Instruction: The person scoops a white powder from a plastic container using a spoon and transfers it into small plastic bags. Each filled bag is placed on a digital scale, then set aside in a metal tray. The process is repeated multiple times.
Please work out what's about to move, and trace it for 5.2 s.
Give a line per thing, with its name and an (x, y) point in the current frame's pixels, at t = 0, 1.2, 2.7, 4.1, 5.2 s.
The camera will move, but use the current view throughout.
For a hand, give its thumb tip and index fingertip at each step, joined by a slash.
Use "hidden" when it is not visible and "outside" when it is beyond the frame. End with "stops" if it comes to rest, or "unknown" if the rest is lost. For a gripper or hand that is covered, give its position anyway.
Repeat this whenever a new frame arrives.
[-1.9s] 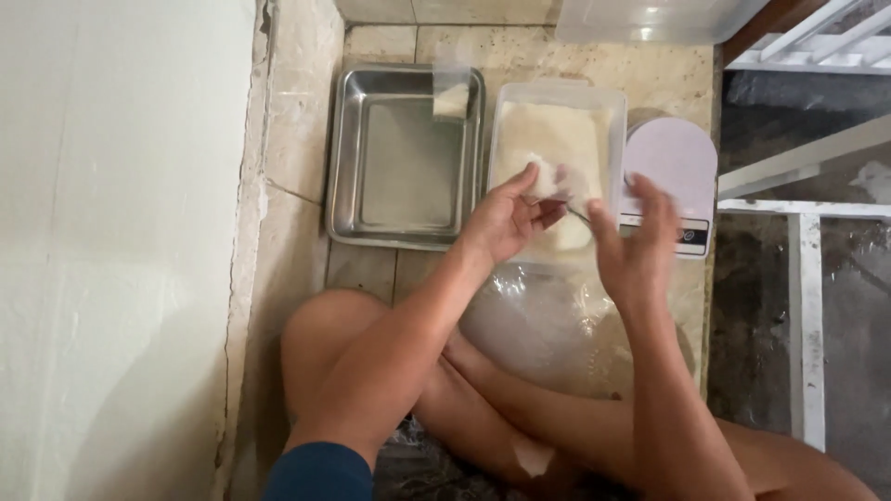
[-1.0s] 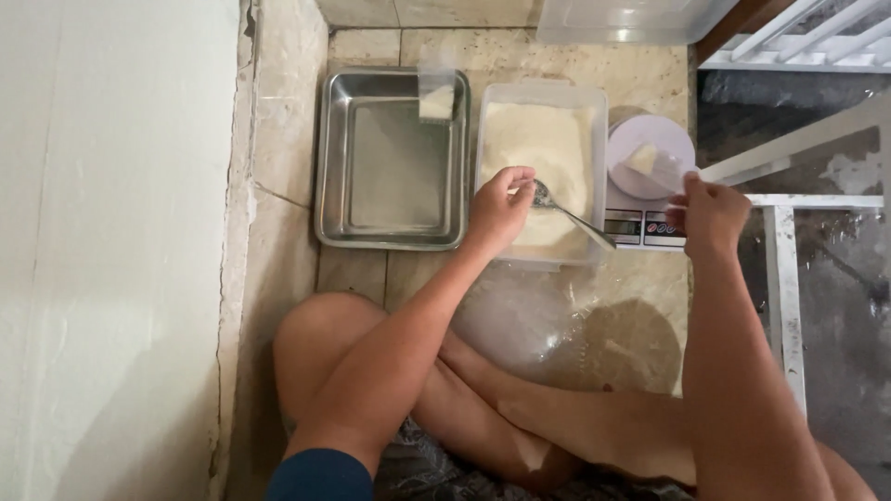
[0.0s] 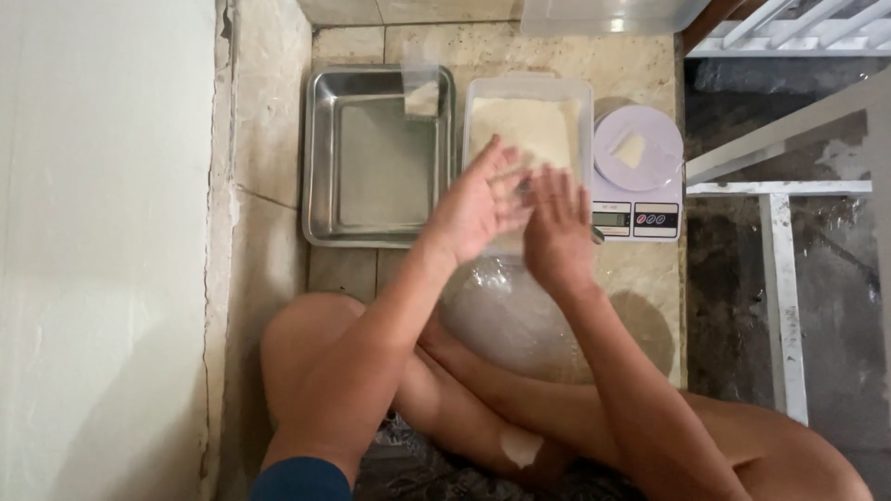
small clear plastic bag: (636, 153) (635, 155) (531, 233) (552, 225) (632, 165)
left hand: (499, 126)/(523, 144) (500, 155)/(498, 139) (539, 218)/(536, 225) (552, 234)/(552, 214) (526, 193)/(519, 176)
right hand: (536, 215)/(533, 176) (668, 165)/(678, 207) (547, 219)/(551, 226) (570, 220)/(559, 206) (757, 203)/(746, 213)

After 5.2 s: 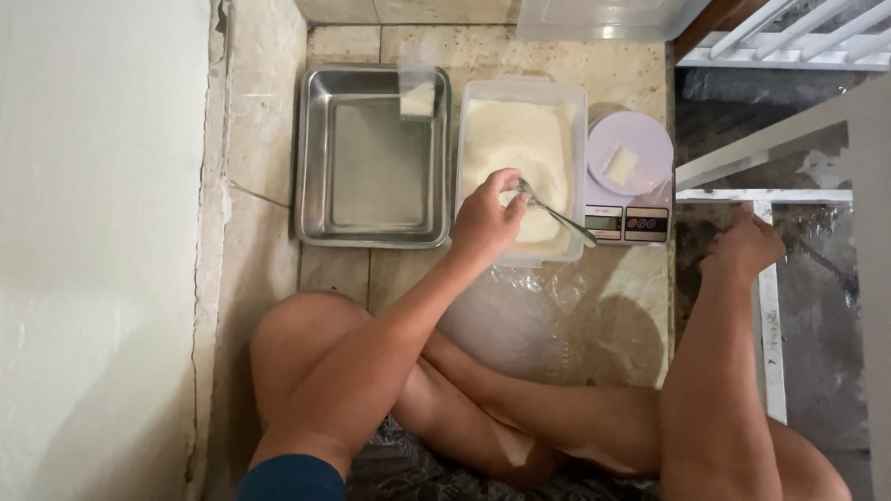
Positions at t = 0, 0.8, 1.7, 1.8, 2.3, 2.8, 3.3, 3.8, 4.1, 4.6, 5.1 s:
small clear plastic bag: (628, 168) (628, 168) (467, 106) (426, 118) (418, 97) (411, 93) (417, 98) stops
small clear plastic bag: hidden hidden hidden hidden hidden hidden hidden (552, 267) (553, 253) (486, 161) (458, 143)
left hand: (524, 193)/(517, 175) (524, 193)/(517, 175) (533, 222)/(532, 213) (530, 227)/(527, 214) (506, 241)/(507, 229) (495, 224)/(498, 209) (511, 203)/(514, 189) (572, 288)/(553, 270) (551, 256)/(549, 258) (493, 157)/(493, 161) (480, 154)/(485, 152)
right hand: (746, 207)/(736, 217) (690, 220)/(691, 217) (490, 100)/(495, 94) (444, 104)/(451, 97) (439, 95)/(440, 92) (428, 62)/(441, 64) (517, 324)/(539, 300) (559, 275)/(552, 267) (578, 241)/(572, 238) (575, 238)/(591, 224) (579, 202)/(573, 205)

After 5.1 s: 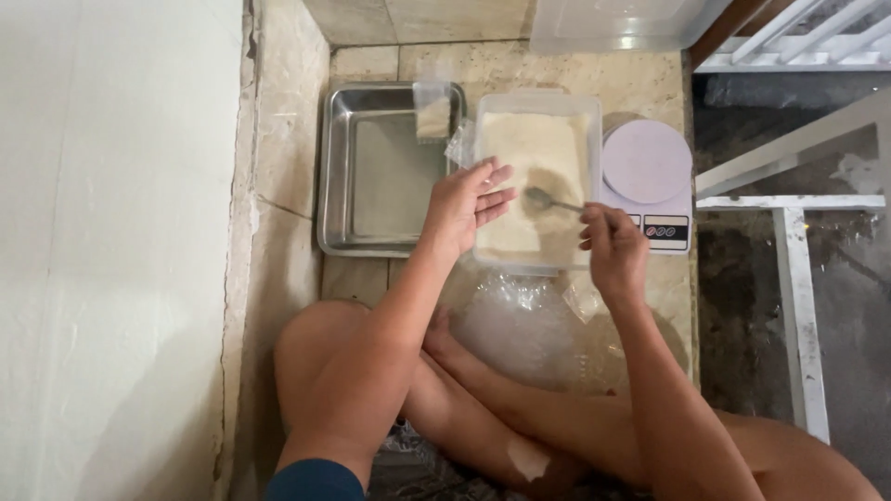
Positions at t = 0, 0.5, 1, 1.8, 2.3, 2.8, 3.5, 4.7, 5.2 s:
metal spoon: (568, 207) (594, 208) (601, 202) (609, 196) (597, 199) (598, 198) (599, 191) (593, 195) (570, 218)
small clear plastic bag: (469, 153) (470, 154) (482, 157) (481, 158) (489, 157) (510, 174) (517, 187) (513, 186) (522, 192)
left hand: (490, 162)/(496, 161) (483, 156)/(481, 168) (495, 160)/(491, 171) (495, 161)/(496, 172) (500, 164)/(499, 174) (528, 178)/(517, 173) (490, 170)/(506, 170) (499, 165)/(503, 169) (508, 166)/(518, 171)
right hand: (590, 209)/(584, 211) (628, 210)/(617, 209) (650, 206)/(636, 203) (659, 204)/(644, 201) (647, 207)/(632, 203) (648, 203)/(632, 201) (657, 206)/(637, 204) (642, 202)/(629, 202) (603, 220)/(643, 208)

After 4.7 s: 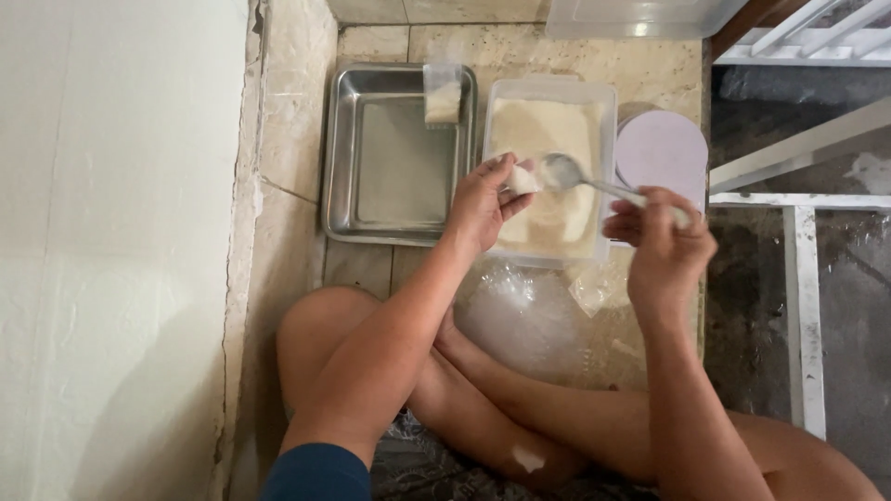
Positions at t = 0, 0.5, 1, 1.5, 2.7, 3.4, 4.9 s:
metal spoon: (608, 188) (576, 208) stops
small clear plastic bag: (523, 175) (533, 182) (616, 171) (660, 159) (661, 158) (644, 178) (556, 232)
left hand: (511, 153)/(514, 158) (520, 155)/(530, 160) (530, 179)/(528, 170) (535, 183)/(534, 171) (536, 185)/(539, 170) (567, 211)/(567, 174) (566, 221)/(552, 229)
right hand: (660, 196)/(646, 195) (616, 213)/(658, 202) (646, 169)/(637, 179) (691, 185)/(688, 201) (731, 221)/(716, 225) (667, 184)/(663, 186) (562, 219)/(565, 228)

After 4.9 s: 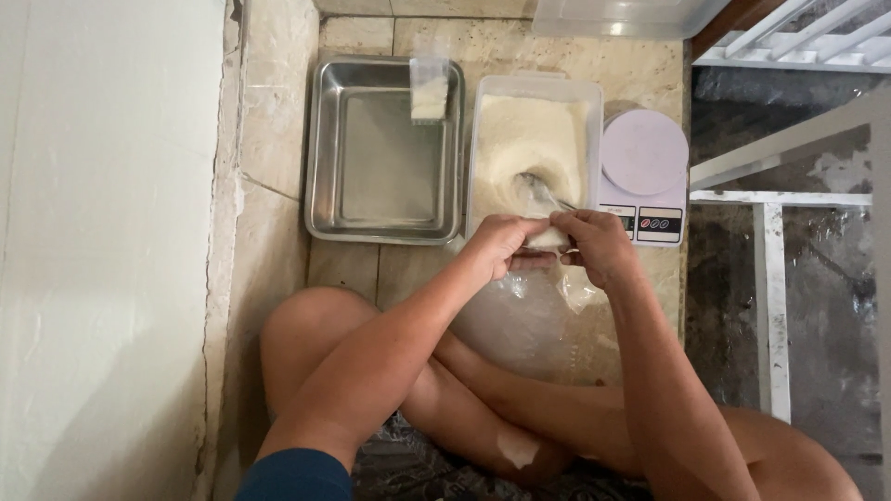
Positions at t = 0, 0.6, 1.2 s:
small clear plastic bag: (544, 230) (564, 222) (647, 167)
left hand: (556, 219)/(541, 227) (561, 226)/(555, 205) (545, 207)/(543, 190)
right hand: (552, 216)/(553, 225) (602, 206)/(598, 199) (680, 179)/(674, 182)

